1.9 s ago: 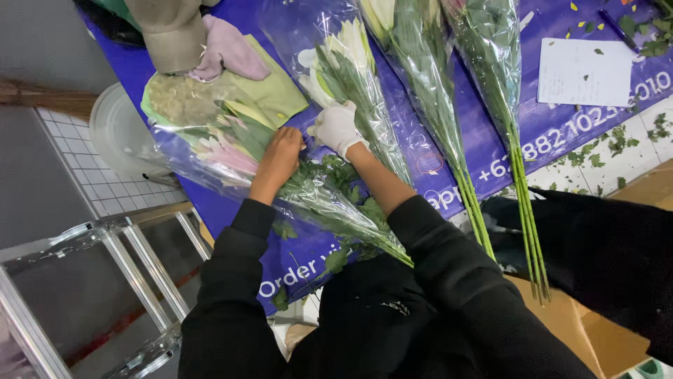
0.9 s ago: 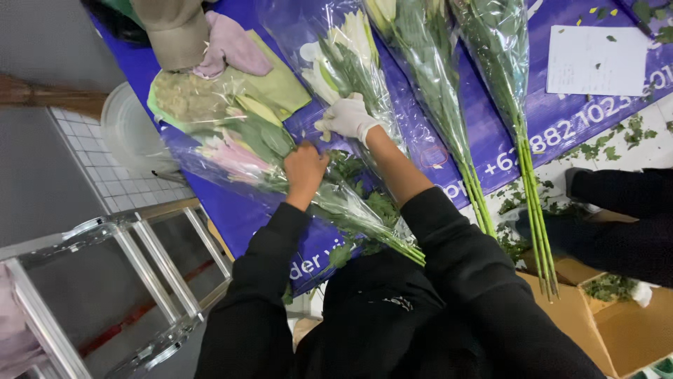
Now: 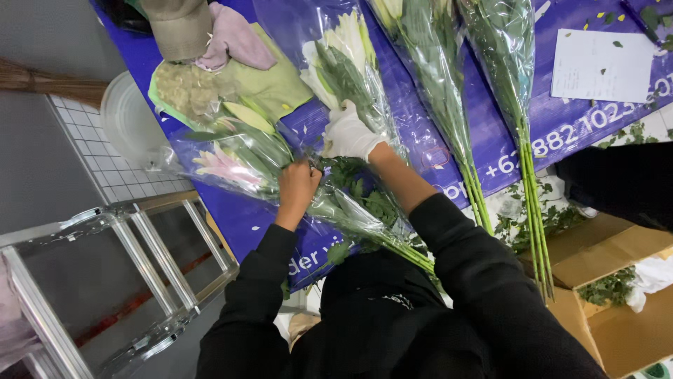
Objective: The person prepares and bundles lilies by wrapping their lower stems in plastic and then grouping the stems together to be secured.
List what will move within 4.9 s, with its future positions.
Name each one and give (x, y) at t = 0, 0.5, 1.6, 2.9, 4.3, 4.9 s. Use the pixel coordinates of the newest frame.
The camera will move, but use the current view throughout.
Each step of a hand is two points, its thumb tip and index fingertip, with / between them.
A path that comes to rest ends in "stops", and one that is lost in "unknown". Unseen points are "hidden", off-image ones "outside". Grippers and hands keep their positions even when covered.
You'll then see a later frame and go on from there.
pink lily bunch in clear plastic sleeve: (305, 192) (310, 179) (317, 191) (318, 190) (313, 194) (325, 192)
white lily bunch in clear plastic sleeve: (379, 126) (397, 107) (388, 148) (387, 142) (388, 161) (388, 161)
left hand: (312, 172)/(308, 184) (301, 196)/(293, 209) (315, 138)/(320, 151) (311, 150)/(324, 165) (310, 146)/(318, 132) (302, 149)/(307, 138)
right hand: (324, 159)/(328, 150) (347, 104)/(353, 107) (338, 136)/(335, 132) (324, 129)/(345, 134) (357, 147)/(353, 121) (502, 84)/(493, 75)

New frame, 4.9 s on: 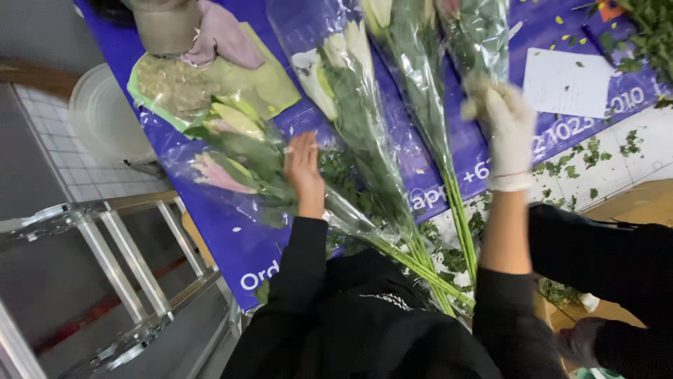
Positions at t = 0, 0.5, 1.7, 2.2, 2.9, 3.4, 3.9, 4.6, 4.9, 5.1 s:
pink lily bunch in clear plastic sleeve: (313, 195) (316, 196) (318, 187) (310, 185) (342, 202) (354, 214) (347, 212) (353, 208) stops
white lily bunch in clear plastic sleeve: (379, 168) (382, 161) (413, 150) (408, 150) (395, 167) (376, 173) (362, 173) (404, 164) (399, 162) (398, 159)
left hand: (290, 151)/(295, 141) (329, 160)/(299, 132) (288, 122)/(287, 130) (199, 98)/(258, 105) (284, 135)/(282, 136) (338, 192)/(332, 166) (330, 188)/(318, 175) (407, 234)/(404, 217) (423, 241)/(414, 226) (428, 236)/(418, 226)
right hand: (485, 94)/(476, 86) (347, 169)/(357, 106) (388, 145)/(396, 97) (384, 141)/(398, 94) (425, 248)/(426, 237) (428, 267)/(435, 258) (435, 272)/(447, 268) (434, 260)/(442, 257) (432, 258)/(436, 251) (417, 247)/(434, 226)

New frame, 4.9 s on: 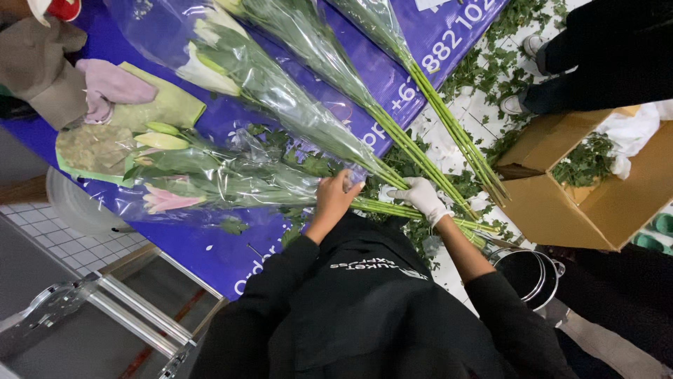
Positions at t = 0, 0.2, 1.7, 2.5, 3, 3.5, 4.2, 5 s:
pink lily bunch in clear plastic sleeve: (279, 186) (281, 184) (263, 195) (262, 197) (264, 196) (263, 197) (256, 193) (256, 194)
white lily bunch in clear plastic sleeve: (316, 124) (312, 122) (534, 50) (377, 81) (391, 96) stops
left hand: (366, 188)/(354, 177) (368, 181)/(359, 175) (333, 194)/(336, 175) (338, 204)/(343, 180) (338, 204)/(344, 177) (335, 203)/(337, 180) (331, 205)/(332, 193) (317, 214)/(330, 207)
right hand: (389, 200)/(392, 191) (370, 196)/(380, 169) (615, 148)/(615, 120) (407, 137)/(421, 119) (319, 147)/(322, 149) (321, 151)/(323, 154) (356, 141)/(361, 119) (366, 209)/(363, 219)

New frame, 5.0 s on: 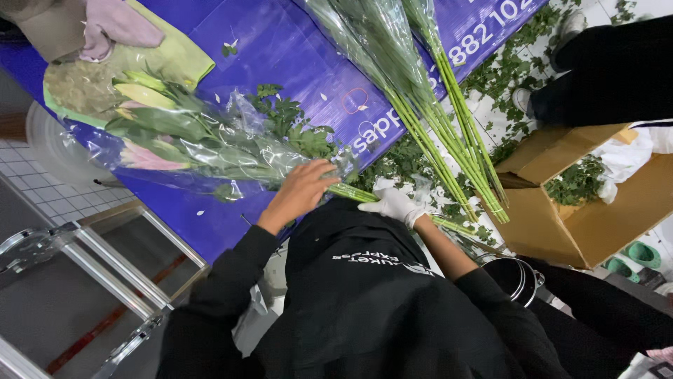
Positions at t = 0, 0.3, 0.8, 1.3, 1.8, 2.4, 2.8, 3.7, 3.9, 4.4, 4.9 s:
pink lily bunch in clear plastic sleeve: (261, 163) (258, 159) (292, 182) (255, 164) (251, 165) (279, 180) (278, 175) (281, 173) (287, 182) (276, 179) (280, 182)
small clear plastic scrap: hidden hidden hidden hidden (346, 163) (228, 52) outside hidden hidden hidden hidden
left hand: (322, 193)/(337, 187) (341, 173)/(345, 177) (362, 187)/(361, 183) (368, 165)/(367, 165) (337, 144)/(334, 147) (217, 81)/(205, 52) outside (159, 191)/(139, 168) (292, 165)/(293, 145) (136, 83)/(161, 84) outside
right hand: (371, 195)/(365, 205) (369, 213)/(385, 207) (388, 224)/(400, 217) (394, 222)/(404, 215) (400, 213)/(406, 208) (404, 221)/(412, 219) (396, 229)/(401, 218) (393, 226)/(403, 214) (397, 223)/(404, 212) (400, 229)/(411, 223) (399, 224)/(415, 226)

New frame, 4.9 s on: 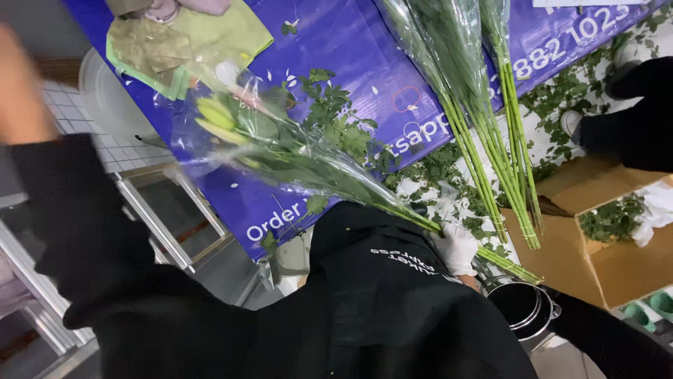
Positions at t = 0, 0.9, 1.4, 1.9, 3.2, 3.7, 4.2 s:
pink lily bunch in clear plastic sleeve: (316, 168) (314, 173) (337, 165) (339, 166) (355, 136) (351, 148) (338, 158)
left hand: outside (196, 33)/(160, 54) unknown
right hand: (427, 231)/(443, 235) (427, 234)/(441, 233) (432, 241)/(443, 236) (428, 239)/(439, 232) (441, 214)/(453, 210) (422, 215)/(447, 188) (407, 217)/(417, 215)

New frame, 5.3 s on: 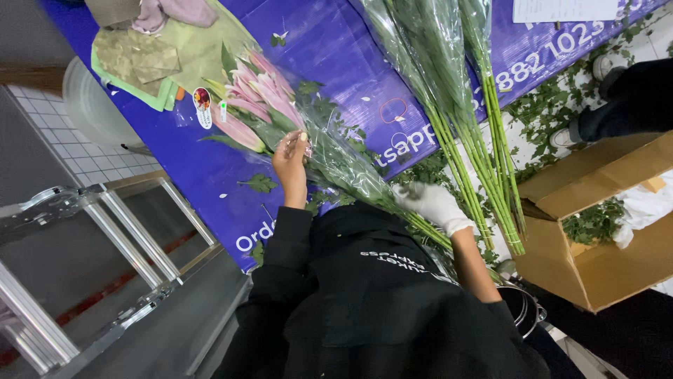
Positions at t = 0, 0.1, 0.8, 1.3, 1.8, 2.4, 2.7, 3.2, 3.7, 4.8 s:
pink lily bunch in clear plastic sleeve: (331, 163) (333, 166) (322, 168) (326, 161) (325, 166) (319, 164) (314, 165) (312, 159) (316, 160) (336, 160)
left hand: (304, 139)/(300, 137) (299, 139)/(297, 138) (290, 152)/(290, 138) (277, 156)/(271, 142) (314, 140)/(301, 130) (276, 155)/(276, 153) (273, 160)/(270, 165) (278, 145)/(272, 153) (277, 152)/(274, 165) (362, 187)/(353, 193)
right hand: (397, 206)/(400, 199) (389, 181)/(389, 174) (298, 140)/(307, 137) (327, 129)/(327, 119) (319, 128)/(318, 118) (349, 132)/(351, 139) (329, 175)/(332, 157) (327, 170)/(337, 154) (335, 120)/(342, 80) (340, 109)/(344, 131)

